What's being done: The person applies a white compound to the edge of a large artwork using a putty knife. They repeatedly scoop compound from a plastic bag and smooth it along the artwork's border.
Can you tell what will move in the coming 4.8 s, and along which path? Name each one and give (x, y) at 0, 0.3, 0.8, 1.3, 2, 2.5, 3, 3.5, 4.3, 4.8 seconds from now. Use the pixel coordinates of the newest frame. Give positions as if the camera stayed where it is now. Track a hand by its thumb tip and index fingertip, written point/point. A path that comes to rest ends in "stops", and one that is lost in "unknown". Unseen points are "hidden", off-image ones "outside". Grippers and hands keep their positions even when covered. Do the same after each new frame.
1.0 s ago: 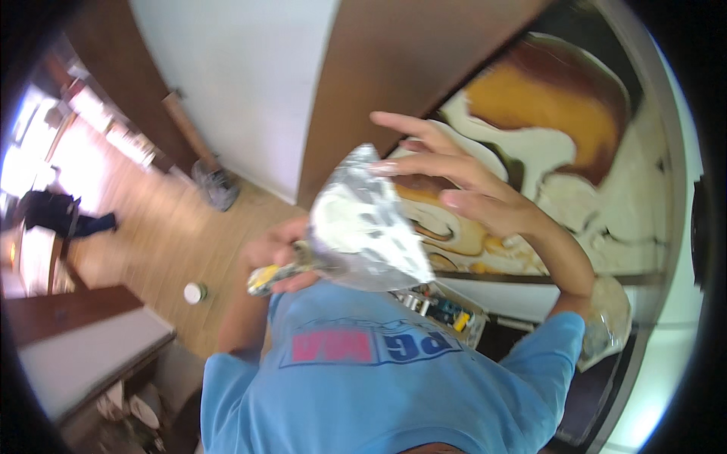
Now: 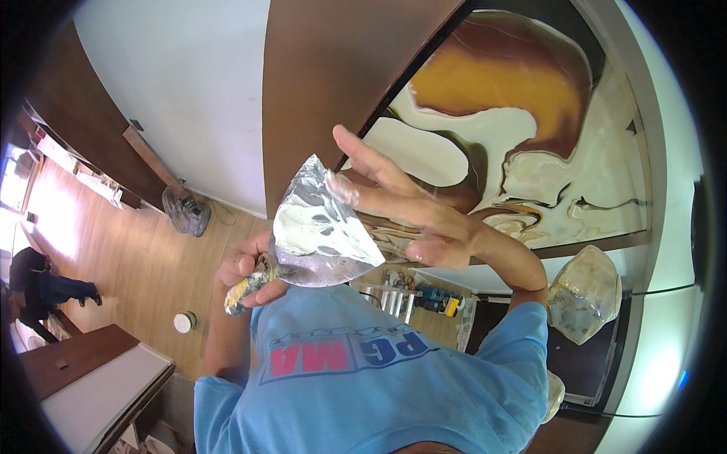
putty knife with yellow handle: (304, 242) (299, 244) (305, 249) (310, 253) (297, 259) (284, 267) (310, 261) (316, 256) (256, 218) (232, 218)
left hand: (236, 260)/(298, 254) (229, 264)/(291, 257) (238, 276)/(301, 266) (279, 299)/(313, 275) (280, 312)/(295, 300) (264, 293)/(300, 286) (256, 293)/(312, 280) (251, 271)/(310, 272) (202, 227)/(254, 227) (185, 227)/(242, 219)
right hand: (432, 253)/(336, 192) (428, 256)/(344, 217) (444, 222)/(377, 223) (397, 216)/(369, 219) (380, 220)/(342, 181) (411, 181)/(334, 203) (433, 207)/(353, 192) (429, 226)/(357, 228) (517, 80)/(479, 38) outside

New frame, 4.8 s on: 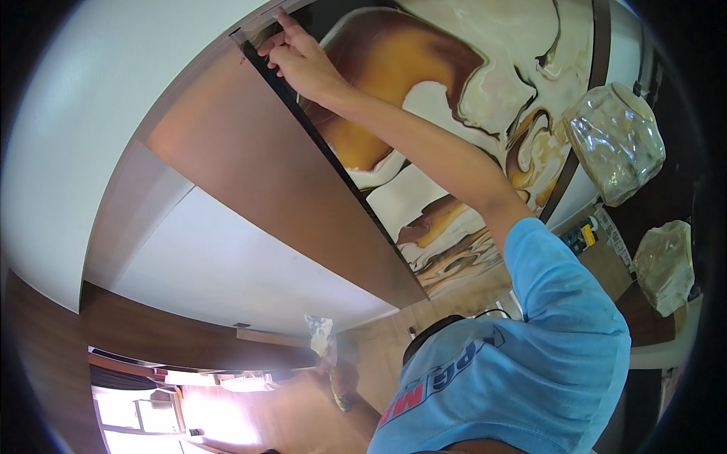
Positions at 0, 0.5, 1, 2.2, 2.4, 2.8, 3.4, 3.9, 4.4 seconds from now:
putty knife with yellow handle: (325, 346) (320, 355) (313, 358) (312, 354) (316, 351) (318, 362) (317, 367) (340, 366) (350, 352)
left hand: (300, 370)/(331, 342) (298, 380)/(326, 353) (295, 382)/(322, 356) (291, 377)/(321, 355) (295, 370)/(324, 348) (299, 389)/(329, 372) (297, 391)/(325, 389) (317, 391)/(344, 371) (334, 378)/(363, 351)
right hand: (267, 52)/(283, 13) (256, 53)/(281, 10) (233, 75)/(269, 17) (312, 26)/outside (350, 5)/outside (289, 18)/(313, 7) (218, 91)/(256, 29) (306, 216)/(252, 183) (389, 301)/(333, 292)

